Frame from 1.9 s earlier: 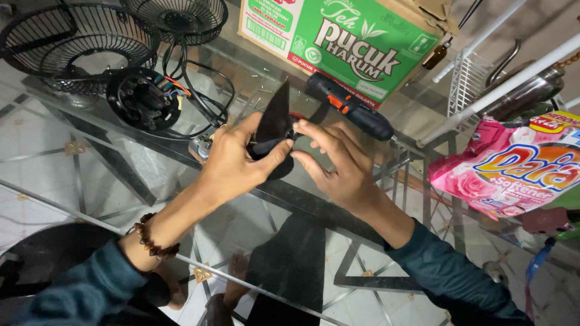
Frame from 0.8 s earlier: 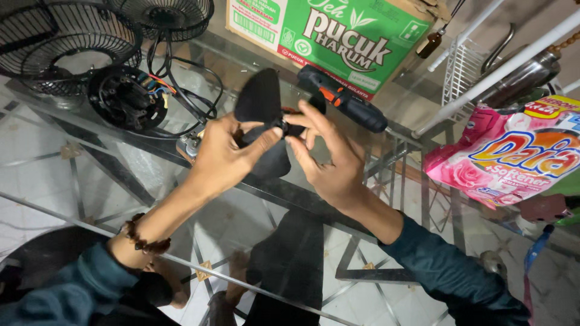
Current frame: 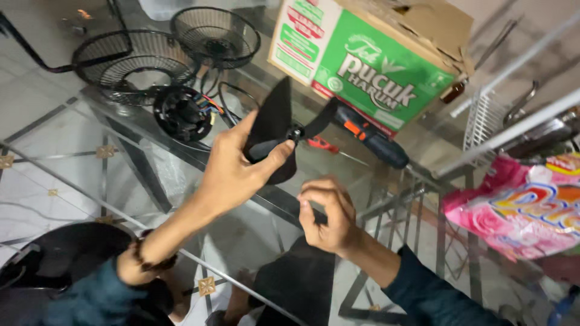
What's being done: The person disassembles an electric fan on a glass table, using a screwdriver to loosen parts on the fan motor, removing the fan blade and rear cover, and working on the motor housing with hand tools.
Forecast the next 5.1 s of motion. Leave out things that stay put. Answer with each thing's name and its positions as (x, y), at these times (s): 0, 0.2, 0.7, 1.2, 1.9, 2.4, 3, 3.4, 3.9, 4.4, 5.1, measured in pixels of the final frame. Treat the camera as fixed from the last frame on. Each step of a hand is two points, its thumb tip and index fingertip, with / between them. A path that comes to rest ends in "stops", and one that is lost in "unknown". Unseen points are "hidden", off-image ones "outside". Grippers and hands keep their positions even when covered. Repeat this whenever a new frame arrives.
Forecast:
black plastic fan blade: (283, 134) (249, 55) (239, 33) (239, 46) (220, 44) stops
round black motor cover with wires: (183, 113) (183, 113) (183, 113) (183, 113) (183, 113) (185, 114) (196, 129) (191, 144) (203, 158) (200, 156) (220, 148)
small metal fan motor: (233, 157) (233, 157) (233, 157) (233, 157) (233, 157) (224, 167) (232, 164) (233, 166) (243, 161) (233, 166) (252, 144)
left hand: (288, 142)/(279, 130) (243, 75)/(229, 68) (228, 17)/(233, 8) (234, 27)/(234, 27) (172, 100)/(167, 95) (187, 113)/(173, 114) (195, 143)/(182, 112) (165, 115)/(213, 123) (188, 131)/(236, 135) (224, 157)/(237, 139) (230, 155)/(231, 120)
right hand: (304, 197)/(306, 194) (293, 199)/(290, 199) (274, 193)/(271, 191) (273, 194)/(269, 192) (270, 180)/(272, 158) (265, 177)/(240, 158) (249, 179)/(234, 144) (260, 169)/(238, 149) (257, 169)/(250, 139) (254, 173)/(243, 145) (250, 162)/(265, 124)

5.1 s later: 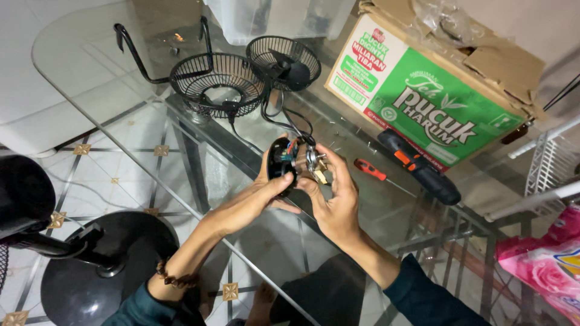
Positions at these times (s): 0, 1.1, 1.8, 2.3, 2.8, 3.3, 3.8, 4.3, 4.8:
round black motor cover with wires: (280, 163) (279, 158) (278, 162) (277, 160) (266, 155) (257, 152) stops
small metal fan motor: (312, 163) (300, 168) (297, 171) (293, 173) (282, 171) (274, 166) (277, 167) (277, 170) (270, 176)
small silver screw: hidden hidden hidden hidden hidden hidden hidden (330, 152) (295, 182)
left hand: (285, 170)/(286, 138) (284, 165)/(280, 133) (302, 183)/(286, 134) (298, 174)/(290, 142) (281, 163)/(290, 172) (276, 167)/(282, 165) (278, 168)/(284, 163) (279, 174)/(286, 160) (266, 182)/(273, 169)
right hand: (299, 178)/(318, 145) (296, 181)/(305, 149) (302, 178)/(305, 152) (297, 175)/(302, 153) (286, 192)/(296, 154) (333, 161)/(331, 140) (338, 158)/(338, 146) (336, 157)/(338, 152) (303, 188)/(306, 183)

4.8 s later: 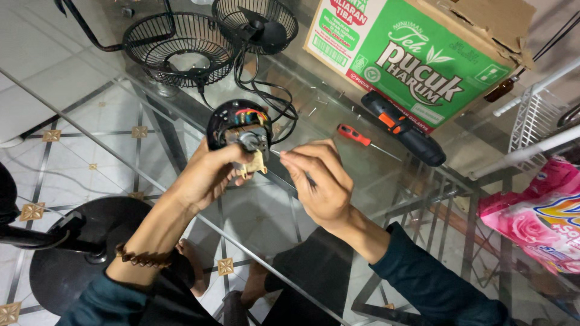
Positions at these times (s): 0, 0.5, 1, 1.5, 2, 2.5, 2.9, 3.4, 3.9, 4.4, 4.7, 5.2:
round black motor cover with wires: (236, 125) (241, 129) (250, 139) (258, 143) (255, 131) (258, 136) stops
small metal fan motor: (249, 148) (255, 150) (266, 154) (270, 160) (264, 153) (271, 154) stops
left hand: (245, 155)/(253, 140) (254, 157)/(262, 145) (267, 171)/(273, 124) (273, 178)/(279, 128) (261, 156)/(267, 138) (280, 187)/(272, 120) (284, 194)/(267, 99) (292, 183)/(268, 100) (292, 184)/(266, 100) (293, 188)/(268, 100) (281, 185)/(267, 103) (281, 182)/(266, 103)
right hand: (284, 158)/(286, 152) (284, 160)/(281, 154) (284, 160)/(287, 153) (286, 165)/(290, 158) (284, 161)/(287, 157) (292, 154)/(288, 152) (295, 151)/(290, 148) (296, 151)/(294, 152) (296, 152)/(295, 152) (296, 152)/(292, 145) (292, 155)/(289, 148) (292, 156)/(288, 147)

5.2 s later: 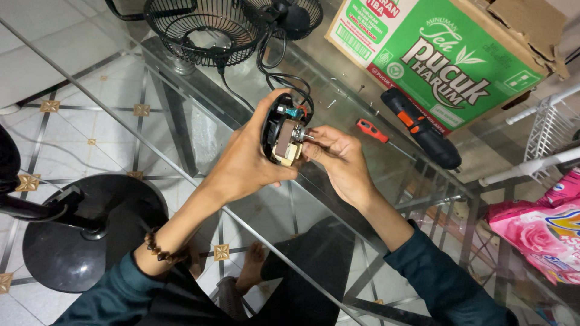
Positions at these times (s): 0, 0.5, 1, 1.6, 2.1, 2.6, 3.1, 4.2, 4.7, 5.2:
round black motor cover with wires: (275, 125) (272, 122) (268, 117) (268, 113) (268, 112) (272, 116) (277, 120) stops
small metal fan motor: (289, 141) (286, 138) (283, 133) (284, 129) (286, 129) (288, 131) (291, 136) (292, 134) stops
small silver screw: (332, 103) (332, 103) (332, 103) (332, 96) (304, 137) (297, 139) (295, 139) (295, 139) (296, 137) hidden
left hand: (296, 173)/(288, 90) (292, 171)/(280, 88) (292, 163)/(276, 82) (300, 159)/(276, 80) (305, 161)/(274, 75) (304, 164)/(276, 79) (301, 167)/(281, 84) (301, 165)/(282, 84) (305, 167)/(282, 84) (308, 163)/(290, 83)
right hand: (306, 147)/(302, 138) (327, 133)/(322, 126) (371, 109)/(369, 97) (339, 100)/(338, 95) (317, 145)/(320, 138) (305, 147)/(308, 138) (303, 147)/(304, 139) (305, 145)/(307, 136) (306, 141)/(308, 137) (311, 140)/(313, 139)

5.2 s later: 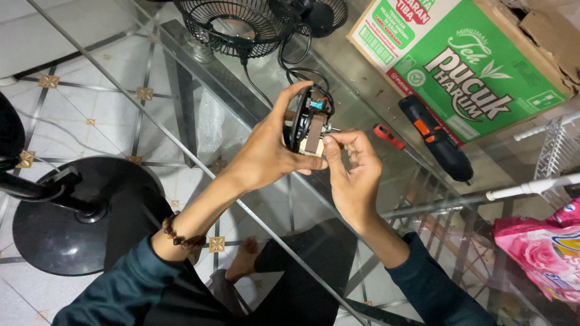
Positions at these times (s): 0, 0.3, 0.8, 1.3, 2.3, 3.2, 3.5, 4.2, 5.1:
left hand: (324, 165)/(313, 81) (323, 163)/(310, 82) (323, 161)/(310, 82) (325, 161)/(311, 83) (315, 154)/(313, 81) (310, 144)/(302, 83) (312, 145)/(304, 82) (314, 148)/(311, 76) (308, 147)/(303, 82)

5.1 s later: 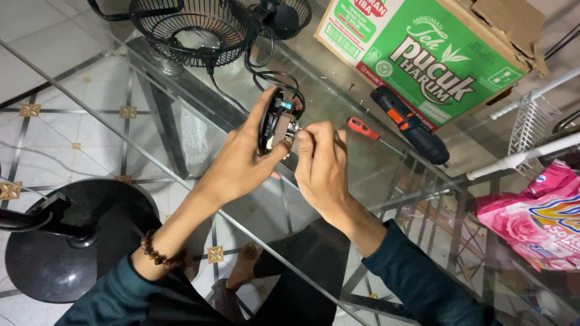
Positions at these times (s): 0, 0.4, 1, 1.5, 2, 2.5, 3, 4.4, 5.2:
round black motor cover with wires: (271, 119) (252, 110) (256, 95) (256, 98) (263, 103) (264, 104) (265, 104) (279, 107) (280, 108)
small metal fan motor: (284, 130) (269, 119) (270, 105) (270, 111) (276, 115) (277, 116) (278, 116) (286, 124) (286, 124)
metal screwdriver bit: hidden (316, 143) (316, 143) (318, 134) (306, 119) (303, 125) (302, 125) (303, 133) (310, 139)
left hand: (284, 147)/(271, 84) (269, 128)/(261, 92) (270, 111)/(269, 84) (267, 117)/(264, 88) (273, 123)/(266, 81) (276, 126)/(267, 77) (279, 127)/(267, 76) (284, 140)/(278, 75) (286, 139)/(277, 76)
right hand: (300, 132)/(304, 132) (336, 120)/(338, 118) (316, 143)/(324, 127) (316, 141)/(320, 133) (305, 130)/(304, 117) (303, 134)/(304, 122) (304, 135)/(306, 123) (307, 142)/(305, 131) (306, 144)/(307, 134)

